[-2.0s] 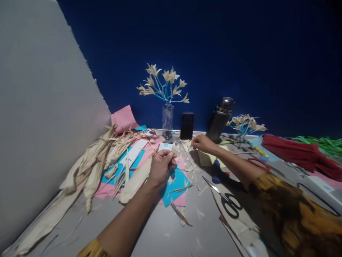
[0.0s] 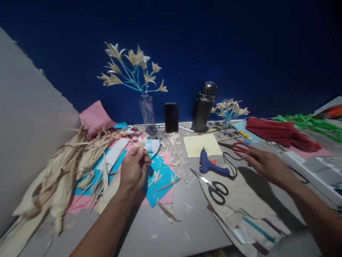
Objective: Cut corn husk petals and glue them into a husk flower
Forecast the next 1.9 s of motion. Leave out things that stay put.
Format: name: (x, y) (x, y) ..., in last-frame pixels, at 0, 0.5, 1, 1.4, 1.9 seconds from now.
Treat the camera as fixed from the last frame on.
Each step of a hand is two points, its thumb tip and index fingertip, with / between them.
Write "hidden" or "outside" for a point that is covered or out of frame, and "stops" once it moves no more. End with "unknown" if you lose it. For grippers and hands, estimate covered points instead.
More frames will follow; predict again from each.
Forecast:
small corn husk flower: (142, 143) (147, 144) (123, 137) (97, 136) (134, 161)
left hand: (147, 147)/(144, 152) (148, 150)/(146, 153) (128, 141)/(125, 148) (104, 139)/(99, 146) (135, 170)/(129, 173)
right hand: (242, 156)/(245, 162) (243, 143)/(245, 148) (231, 153)/(235, 160) (219, 167)/(218, 170) (226, 173)/(227, 175)

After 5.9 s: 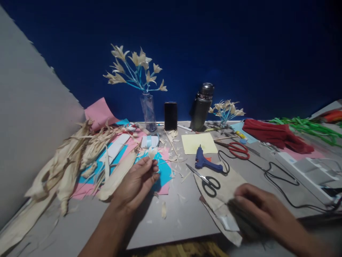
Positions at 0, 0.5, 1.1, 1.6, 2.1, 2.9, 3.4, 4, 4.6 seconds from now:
small corn husk flower: (152, 153) (150, 158) (165, 167) (157, 161) (160, 141) (145, 138) (136, 138) (151, 146) (156, 150)
left hand: (152, 162)/(150, 160) (151, 163)/(149, 165) (163, 171)/(160, 174) (158, 165)/(156, 169) (159, 146)/(155, 148) (146, 145)/(142, 146) (139, 144)/(135, 146) (153, 151)/(149, 153) (157, 153)/(153, 156)

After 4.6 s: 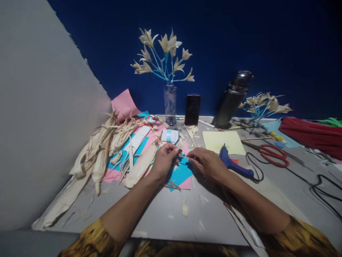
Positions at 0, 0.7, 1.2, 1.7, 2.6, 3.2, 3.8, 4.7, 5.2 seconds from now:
small corn husk flower: (180, 146) (185, 147) (186, 150) (189, 149) (189, 150) stops
left hand: (181, 149)/(177, 151) (184, 151)/(181, 153) (188, 154)/(184, 156) (189, 155)/(186, 158) (190, 155)/(187, 160) stops
right hand: (190, 159)/(187, 159) (188, 155)/(189, 157) (190, 155)/(190, 157) (188, 156)/(191, 160) (189, 153)/(193, 158) (191, 154)/(196, 158) (189, 155)/(194, 160) stops

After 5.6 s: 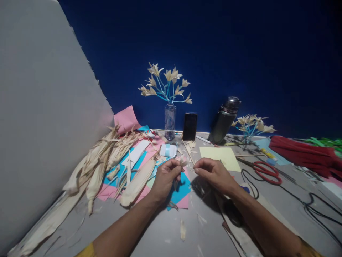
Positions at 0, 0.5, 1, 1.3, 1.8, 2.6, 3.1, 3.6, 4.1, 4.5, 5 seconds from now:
small corn husk flower: (183, 163) (188, 166) (193, 175) (195, 181) (190, 179) (178, 157) (176, 155) (177, 155) (181, 161) (188, 169) (187, 171)
corn husk petal: hidden hidden hidden hidden hidden hidden hidden (193, 147) (196, 165) (194, 169) (192, 176)
left hand: (184, 166)/(180, 168) (189, 170)/(185, 174) (192, 178)/(190, 181) (192, 183)/(194, 190) (189, 180)/(189, 184) (178, 162)/(174, 163) (175, 161)/(172, 163) (176, 160)/(173, 164) (182, 167)/(178, 166) (187, 171)/(185, 171) (190, 172)/(185, 174)
right hand: (195, 170)/(195, 171) (189, 168)/(189, 166) (194, 177)/(194, 176) (197, 184)/(198, 184) (192, 179)/(193, 181) (193, 144)/(195, 143) (194, 144)/(195, 141) (192, 146)/(193, 144) (196, 166)/(201, 165) (194, 169)/(197, 168) (191, 176)/(192, 176)

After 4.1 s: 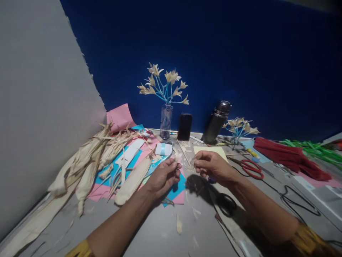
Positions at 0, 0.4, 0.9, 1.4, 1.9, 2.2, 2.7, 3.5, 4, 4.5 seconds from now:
small corn husk flower: (178, 158) (184, 166) (184, 168) (183, 166) (177, 162) (180, 164) stops
corn husk petal: (193, 162) (190, 166) (189, 172) (189, 167) (190, 169) (191, 168) (189, 168) stops
left hand: (179, 164)/(175, 164) (184, 168)/(181, 169) (187, 169)/(181, 171) (182, 166)/(179, 168) (180, 165)/(175, 168) (181, 165)/(177, 168) (180, 165)/(176, 167) (179, 165)/(178, 167) (182, 166)/(178, 168) (182, 166)/(178, 167)
right hand: (193, 162)/(197, 162) (191, 166)/(193, 166) (188, 173)/(188, 173) (186, 169)/(189, 171) (186, 170)/(191, 175) (186, 170)/(190, 174) (185, 170)/(188, 174) (185, 170)/(187, 174) (185, 168)/(190, 174) (183, 169)/(186, 173)

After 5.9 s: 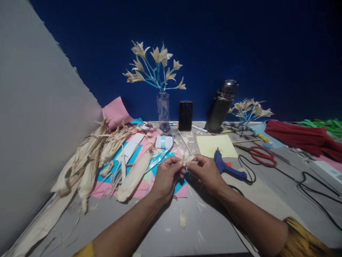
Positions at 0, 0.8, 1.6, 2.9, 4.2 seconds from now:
corn husk petal: (190, 159) (189, 160) (190, 160) (191, 167) hidden
right hand: (185, 164)/(191, 168) (187, 165)/(191, 169) (186, 166)/(190, 168) (187, 170)/(189, 174) (231, 171)/(227, 165)

